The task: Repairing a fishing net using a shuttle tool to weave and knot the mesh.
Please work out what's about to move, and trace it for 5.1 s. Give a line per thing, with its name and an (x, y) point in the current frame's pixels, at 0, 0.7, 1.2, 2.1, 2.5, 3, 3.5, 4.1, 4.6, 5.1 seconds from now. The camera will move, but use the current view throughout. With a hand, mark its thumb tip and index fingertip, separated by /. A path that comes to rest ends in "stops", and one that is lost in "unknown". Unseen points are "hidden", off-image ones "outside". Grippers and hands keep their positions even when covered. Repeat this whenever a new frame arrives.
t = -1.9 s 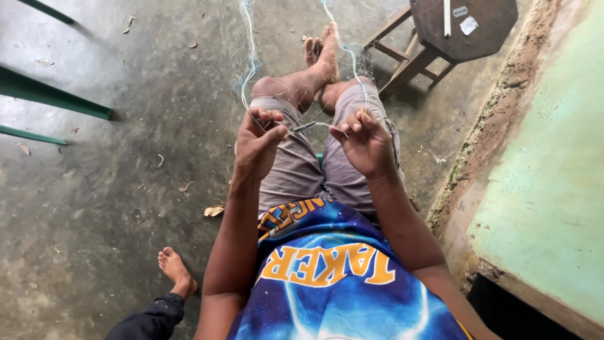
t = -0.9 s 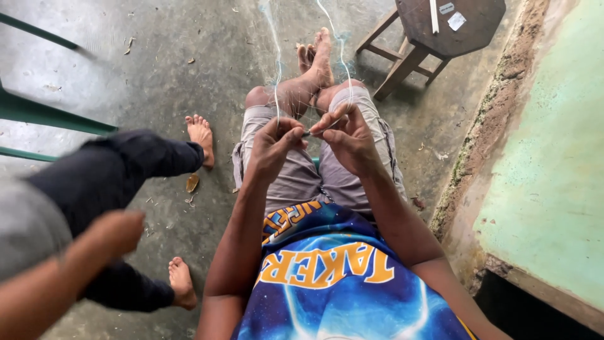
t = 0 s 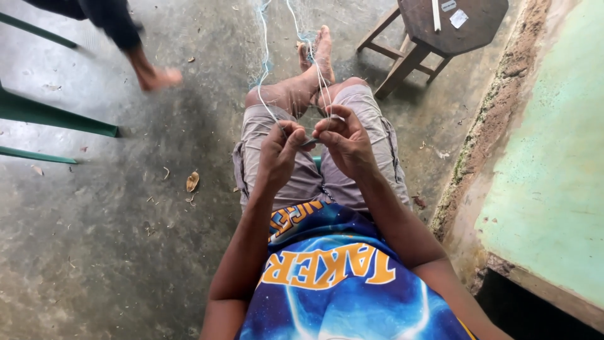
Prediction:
translucent fishing net with pale blue edge rope: (291, 76) (290, 75) (286, 74) (293, 68) (301, 31) outside outside (296, 14) (299, 30) (302, 36)
small metal razor blade: (448, 6) (448, 6) (448, 6) (448, 6) (448, 6) (448, 6) (441, 21) (432, 41) (353, 112) (342, 118)
left hand: (303, 130)/(304, 131) (309, 137)/(297, 132) (309, 140)/(296, 134) (314, 136)/(298, 131) (321, 134)/(305, 130) (307, 138)/(294, 133) (298, 125)/(286, 121) (311, 119)/(297, 115) (326, 121)/(310, 118) (340, 126)/(327, 124)
right hand: (323, 136)/(330, 109) (328, 127)/(327, 110) (317, 133)/(314, 129) (345, 126)/(345, 123) (422, 87)/(420, 88) (463, 18)/(460, 12) (449, 32)/(442, 23) (442, 37)/(440, 37) (356, 114)/(358, 104) (342, 121)/(344, 111)

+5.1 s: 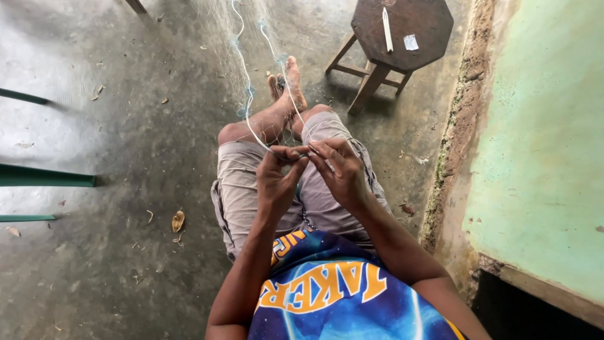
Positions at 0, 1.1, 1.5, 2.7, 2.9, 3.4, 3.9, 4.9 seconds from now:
translucent fishing net with pale blue edge rope: (260, 80) (265, 99) (255, 101) (249, 114) (252, 115) (250, 117) (249, 117) (225, 98)
small metal razor blade: (311, 149) (319, 152) hidden hidden hidden hidden hidden (365, 125)
left hand: (309, 158)/(296, 158) (304, 160)/(287, 157) (299, 164)/(278, 158) (294, 180)/(272, 171) (294, 181)/(272, 172) (292, 182)/(272, 172) (290, 184)/(270, 175) (270, 169)/(250, 165)
right hand: (310, 153)/(311, 143) (324, 149)/(316, 153) (305, 172)/(302, 170) (296, 176)/(297, 172) (295, 176)/(297, 173) (294, 177)/(295, 174) (290, 179)/(291, 177) (364, 128)/(366, 126)

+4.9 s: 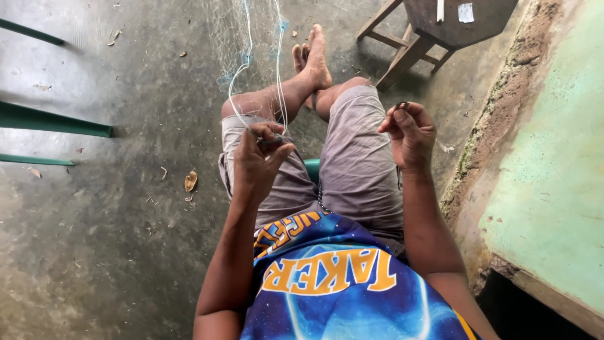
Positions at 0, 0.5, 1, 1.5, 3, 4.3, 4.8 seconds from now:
translucent fishing net with pale blue edge rope: (251, 61) (254, 47) (254, 8) outside outside hidden outside
small metal razor blade: (400, 107) (455, 92) (448, 30) (448, 17) (448, 17) hidden hidden
left hand: (291, 146)/(271, 140) (269, 129)/(258, 129) (260, 143)/(250, 140) (269, 199)/(262, 188) (213, 149)/(206, 156) unknown
right hand: (399, 111)/(401, 109) (454, 95)/(452, 93) (451, 28)/(453, 27) (318, 42)/(296, 66) (423, 69)/(418, 65) outside unknown

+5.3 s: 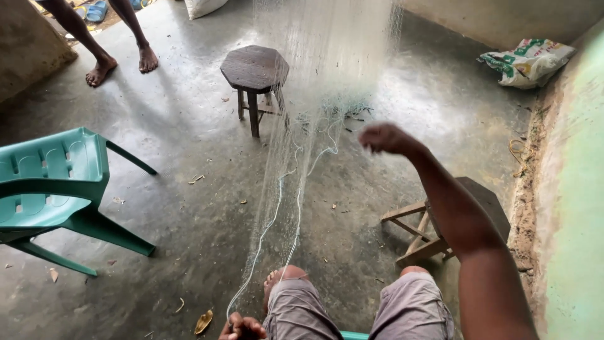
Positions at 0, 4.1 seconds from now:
translucent fishing net with pale blue edge rope: (316, 104) (325, 84)
left hand: (235, 335)/(238, 330) (330, 316)/(328, 315)
right hand: (361, 137)/(362, 145) outside

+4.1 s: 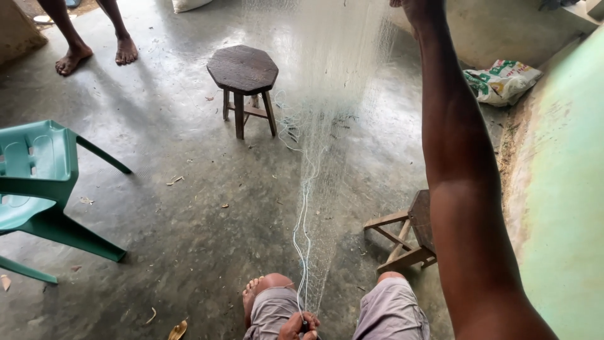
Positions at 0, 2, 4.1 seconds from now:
translucent fishing net with pale blue edge rope: (321, 94) (314, 107) (326, 173)
left hand: (314, 330)/(312, 328) (240, 301)/(239, 301) outside
right hand: outside outside/(499, 7) (441, 87)/(439, 88)

